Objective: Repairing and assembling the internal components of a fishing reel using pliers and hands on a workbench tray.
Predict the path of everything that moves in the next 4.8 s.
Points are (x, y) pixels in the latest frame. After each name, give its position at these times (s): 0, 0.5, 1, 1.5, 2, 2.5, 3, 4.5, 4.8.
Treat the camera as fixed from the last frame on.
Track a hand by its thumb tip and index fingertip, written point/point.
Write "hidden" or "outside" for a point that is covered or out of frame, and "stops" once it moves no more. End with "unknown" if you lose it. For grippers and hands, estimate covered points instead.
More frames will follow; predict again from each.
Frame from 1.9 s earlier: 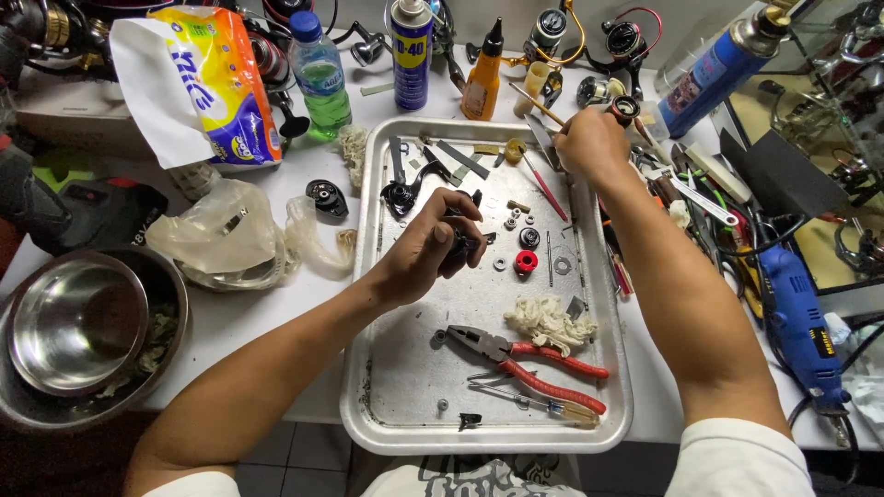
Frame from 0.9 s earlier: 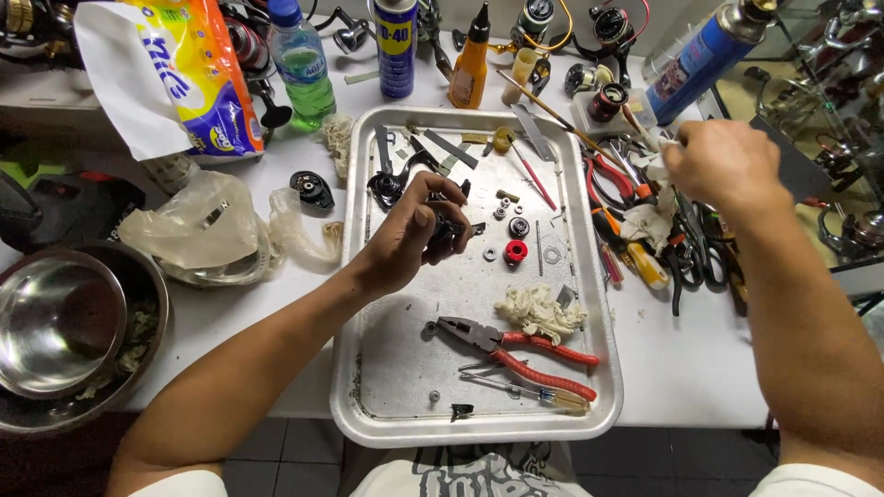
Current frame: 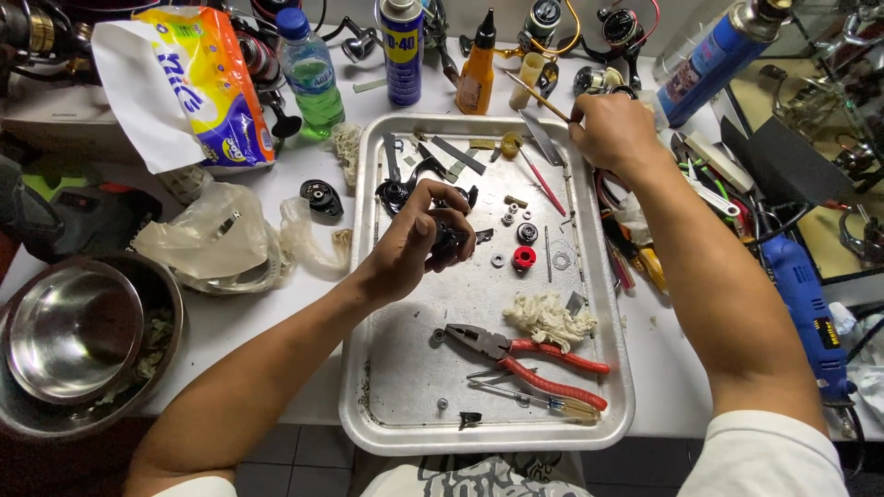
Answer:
black fishing reel rotor: (446, 242) (450, 244) (450, 243) (455, 247) (491, 281) (492, 311) (494, 312) (495, 325) (491, 321)
long thin wooden paintbrush: (577, 127) (608, 133) (590, 179) (598, 193) stops
left hand: (427, 220)/(461, 215) (429, 225)/(464, 219) (427, 218)/(467, 211) (432, 217)/(475, 216) (471, 237)/(513, 241) (492, 307)/(523, 273) (497, 315)/(527, 274) (487, 354)/(537, 281) (489, 336)/(529, 273)
right hand: (581, 125)/(582, 127) (597, 127)/(602, 120) (580, 161)/(585, 157) (570, 151)/(584, 161) (511, 291)/(510, 268) (517, 317)/(507, 313) (506, 327)/(509, 309) (505, 339)/(507, 315) (521, 344)/(505, 327)

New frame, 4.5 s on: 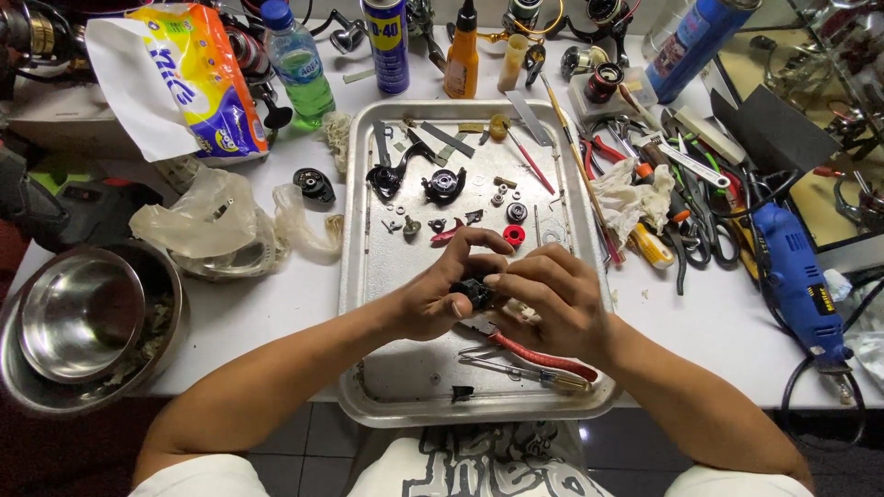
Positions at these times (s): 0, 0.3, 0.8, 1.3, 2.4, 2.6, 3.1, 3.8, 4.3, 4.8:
left hand: (463, 317)/(518, 251) (467, 301)/(511, 245) (457, 289)/(506, 243) (460, 284)/(510, 246) (459, 279)/(512, 243) (459, 270)/(509, 237) (465, 291)/(517, 248) (463, 280)/(507, 244) (464, 278)/(506, 242) (468, 295)/(516, 250)
right hand: (486, 306)/(486, 282) (501, 311)/(486, 295) (499, 295)/(484, 282) (493, 298)/(488, 282) (489, 300)/(488, 281) (495, 297)/(489, 285) (496, 288)/(487, 285) stops

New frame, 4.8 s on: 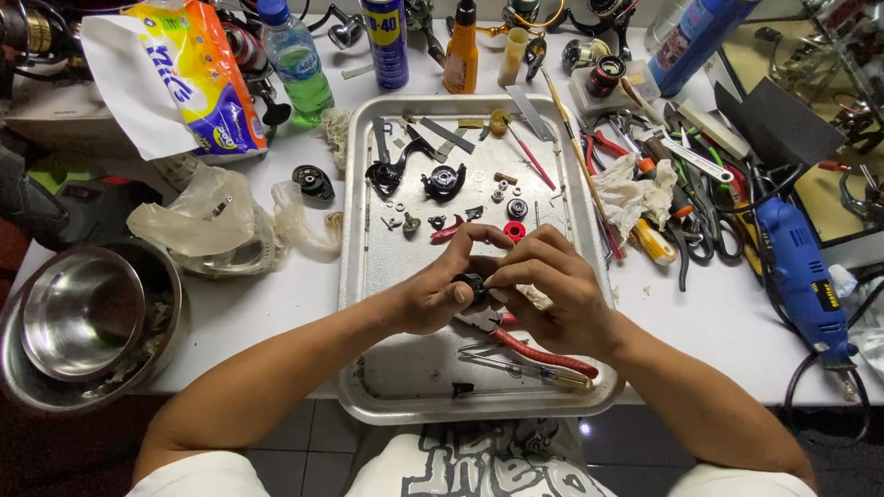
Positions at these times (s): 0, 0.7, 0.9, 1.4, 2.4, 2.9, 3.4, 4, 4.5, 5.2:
left hand: (466, 293)/(516, 247) (460, 278)/(504, 237) (468, 287)/(514, 241) (460, 267)/(503, 233) (462, 271)/(504, 236) (466, 279)/(508, 241) (461, 267)/(503, 233) (460, 260)/(505, 232) (465, 272)/(506, 234) (456, 255)/(499, 227)

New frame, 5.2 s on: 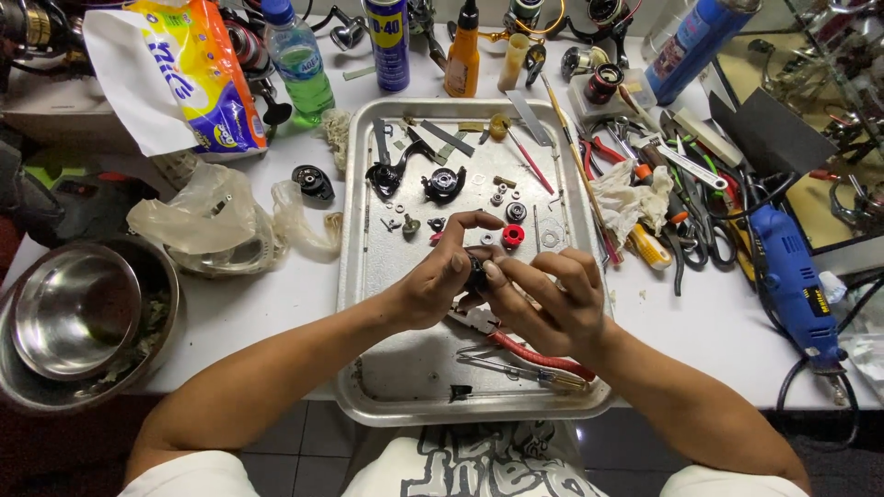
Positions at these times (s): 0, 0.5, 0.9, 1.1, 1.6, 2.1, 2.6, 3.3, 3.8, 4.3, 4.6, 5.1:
left hand: (461, 256)/(502, 230) (471, 272)/(512, 239) (463, 258)/(507, 232) (468, 266)/(509, 238) (469, 258)/(513, 232) (471, 277)/(513, 244) (462, 251)/(504, 228) (468, 279)/(510, 244) (470, 261)/(506, 227) (473, 263)/(520, 231) (465, 249)/(506, 224) (476, 265)/(513, 234)

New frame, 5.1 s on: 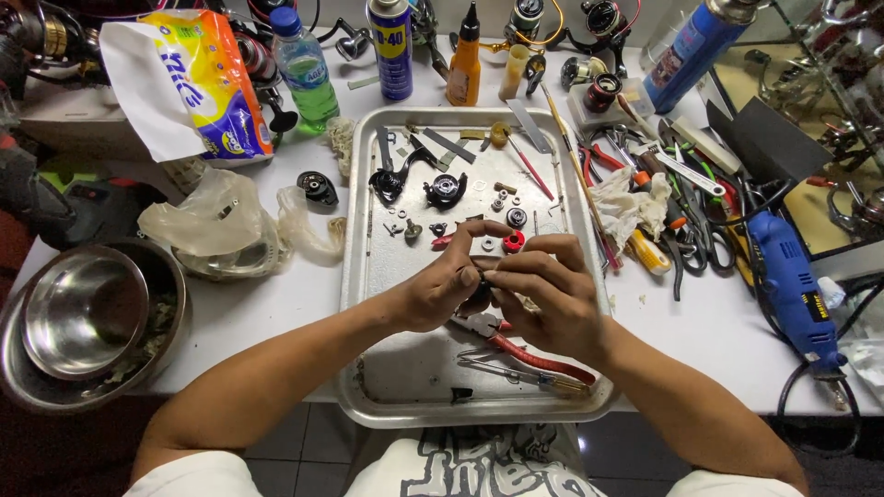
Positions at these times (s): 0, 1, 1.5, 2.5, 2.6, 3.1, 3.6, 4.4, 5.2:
black fishing reel rotor: (479, 289) (478, 288) (475, 289) (483, 285) (484, 284) (489, 282) (486, 278) (483, 271) (482, 270)
left hand: (475, 268)/(511, 238) (470, 270)/(512, 237) (488, 291)/(521, 228) (484, 267)/(517, 251) (482, 258)/(515, 246) (476, 256)/(518, 250) (475, 245)/(520, 244) stops

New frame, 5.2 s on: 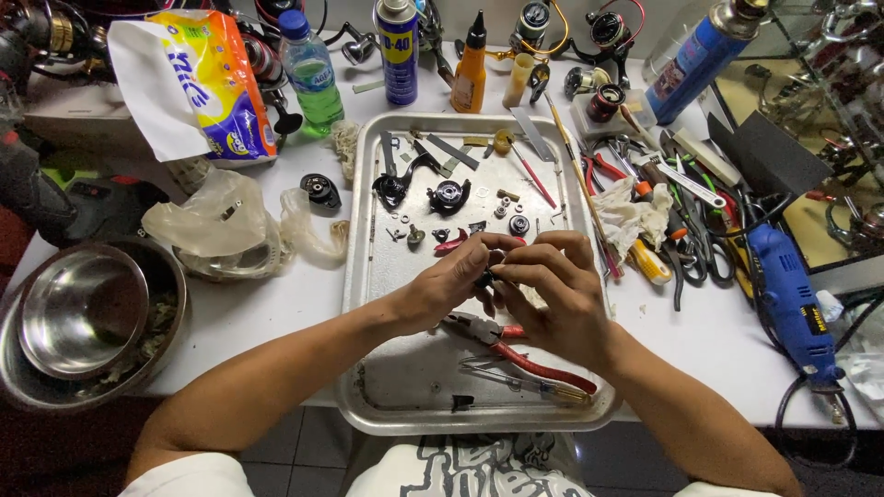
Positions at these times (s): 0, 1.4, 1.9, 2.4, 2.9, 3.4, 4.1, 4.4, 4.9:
left hand: (483, 245)/(525, 244) (474, 240)/(517, 235) (477, 242)/(517, 237) (490, 260)/(523, 242) (487, 252)/(518, 237) (477, 239)/(520, 235) (480, 242)/(517, 235) (495, 262)/(523, 242) (485, 245)/(515, 234)

